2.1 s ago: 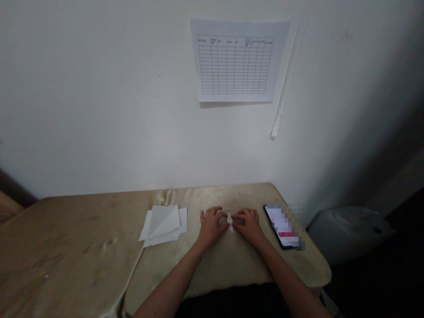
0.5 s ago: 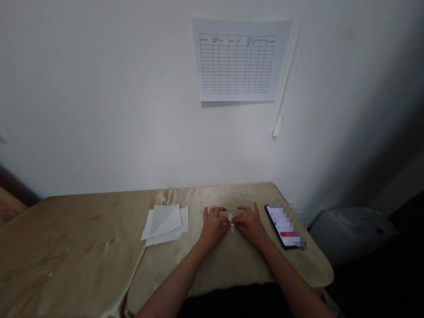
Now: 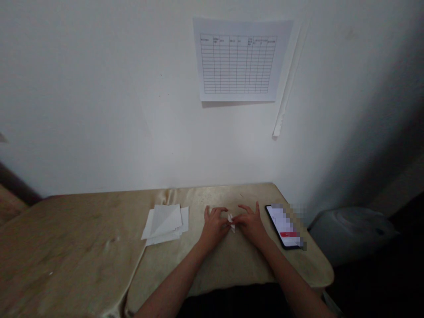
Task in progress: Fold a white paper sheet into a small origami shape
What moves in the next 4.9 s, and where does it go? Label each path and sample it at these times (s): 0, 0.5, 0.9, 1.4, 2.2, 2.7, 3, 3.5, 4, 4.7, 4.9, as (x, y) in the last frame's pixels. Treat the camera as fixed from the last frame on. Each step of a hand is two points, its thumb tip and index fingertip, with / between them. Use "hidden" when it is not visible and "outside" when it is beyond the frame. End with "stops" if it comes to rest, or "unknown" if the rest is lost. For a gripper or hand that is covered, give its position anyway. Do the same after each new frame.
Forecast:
left hand: (229, 227)/(232, 226) (230, 226)/(231, 225) (230, 228)/(232, 225) (230, 228)/(230, 227) (230, 227)/(231, 225) (232, 228)/(231, 226) (231, 228)/(231, 227) (229, 226)/(228, 218) (228, 224)/(229, 213) stops
right hand: (238, 222)/(231, 224) (238, 221)/(231, 224) (238, 225)/(232, 225) (235, 226)/(234, 225) (236, 225)/(233, 224) (236, 225)/(235, 224) (236, 225)/(235, 225) (236, 221)/(235, 218) (236, 224)/(233, 217) (235, 222)/(236, 217) (236, 220)/(238, 218)

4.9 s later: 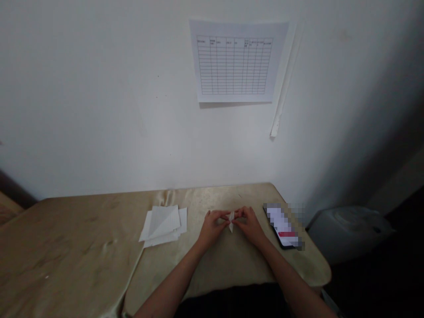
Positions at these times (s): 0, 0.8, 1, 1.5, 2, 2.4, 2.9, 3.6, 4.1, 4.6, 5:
small folded white paper origami: (231, 220) (231, 220) (231, 220) (230, 221) (230, 222) (231, 224) (230, 223) (231, 225) (232, 226) (231, 228) (231, 229)
left hand: (228, 222)/(230, 213) (229, 222)/(231, 219) (230, 223)/(231, 222) stops

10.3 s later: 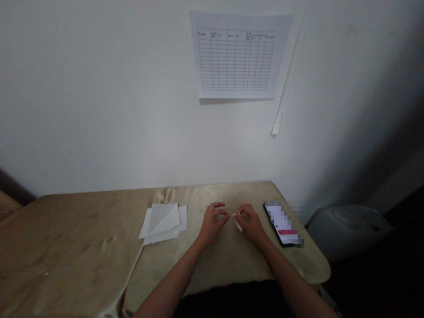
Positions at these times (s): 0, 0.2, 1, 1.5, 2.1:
small folded white paper origami: (237, 222) (235, 223) (234, 224) (236, 221) (229, 213)
left hand: (228, 216)/(228, 216) (229, 216)/(229, 215) (230, 218)/(228, 218) (228, 216)/(228, 215) (223, 210)/(222, 211)

